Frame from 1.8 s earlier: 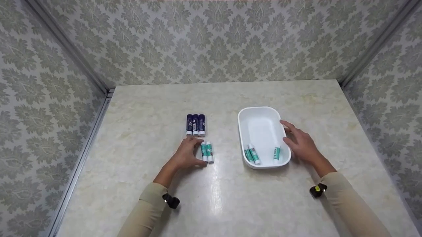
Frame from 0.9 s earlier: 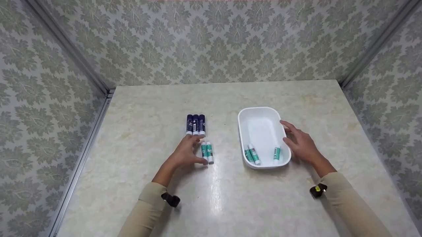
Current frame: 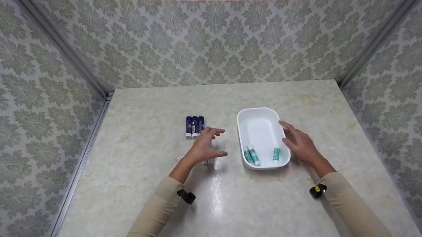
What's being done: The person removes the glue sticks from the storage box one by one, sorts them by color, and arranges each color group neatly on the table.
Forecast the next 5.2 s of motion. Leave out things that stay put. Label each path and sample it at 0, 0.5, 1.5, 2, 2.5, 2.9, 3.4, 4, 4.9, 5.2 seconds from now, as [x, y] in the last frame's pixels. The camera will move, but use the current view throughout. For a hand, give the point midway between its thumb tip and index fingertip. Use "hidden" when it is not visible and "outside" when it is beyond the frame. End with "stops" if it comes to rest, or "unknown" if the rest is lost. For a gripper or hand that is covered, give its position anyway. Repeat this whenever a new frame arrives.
green and white glue stick: [276, 155] [276, 155] [276, 155] [276, 155] [276, 155] [276, 155] [276, 155] [275, 154] [275, 149] [276, 147]
left hand: [222, 141] [239, 138] [266, 140] [272, 142] [275, 148] [274, 151] [272, 154] [272, 152] [272, 147] [272, 145]

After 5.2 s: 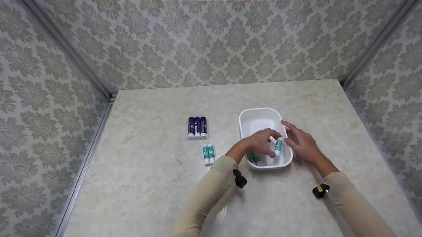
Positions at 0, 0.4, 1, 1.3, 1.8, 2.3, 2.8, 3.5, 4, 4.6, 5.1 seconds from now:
green and white glue stick: [278, 147] [275, 143] [264, 141] [255, 143] [236, 141] [216, 141] [202, 147] [199, 155] stops
left hand: [274, 145] [270, 141] [259, 141] [251, 142] [232, 140] [212, 140] [198, 146] [196, 153] [196, 154] [197, 153] [200, 151]

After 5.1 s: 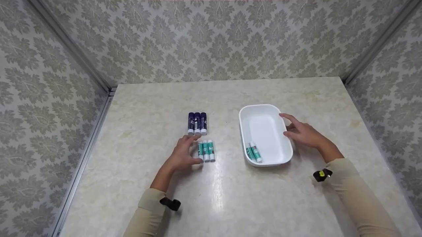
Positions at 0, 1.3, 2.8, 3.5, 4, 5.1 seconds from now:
green and white glue stick: [255, 153] [255, 153] hidden [265, 159] [269, 154] [271, 154]
left hand: [199, 147] [241, 137] [275, 138] [275, 138] [275, 146] [268, 152]

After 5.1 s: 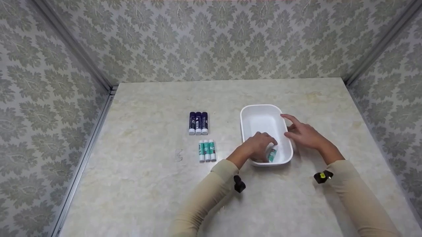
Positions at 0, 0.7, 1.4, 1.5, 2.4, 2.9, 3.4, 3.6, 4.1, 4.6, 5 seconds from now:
green and white glue stick: [272, 155] [273, 153] [275, 149] [275, 149] [265, 138] [249, 135] [231, 133] [225, 133] [208, 135] [199, 139] [195, 147]
left hand: [269, 152] [271, 151] [273, 148] [272, 147] [262, 137] [246, 134] [229, 132] [223, 133] [206, 134] [196, 138] [193, 145]

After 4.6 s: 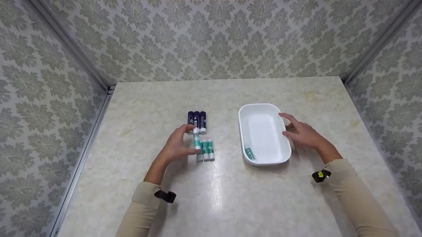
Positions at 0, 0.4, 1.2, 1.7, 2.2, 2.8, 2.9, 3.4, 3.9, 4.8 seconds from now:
green and white glue stick: [196, 139] [193, 147] [195, 150] stops
left hand: [194, 138] [192, 145] [193, 149] [196, 146] [209, 142] [232, 141] [237, 142] [254, 142] [270, 143] [271, 137]

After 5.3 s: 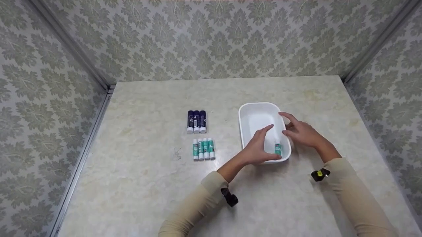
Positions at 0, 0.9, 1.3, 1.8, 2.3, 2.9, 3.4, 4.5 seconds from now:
green and white glue stick: [278, 149] [278, 149] [278, 149] [278, 148] [278, 149] [278, 147] [279, 146] [261, 134]
left hand: [273, 139] [274, 146] [274, 146] [274, 147] [274, 147] [275, 147] [276, 145] [257, 133]

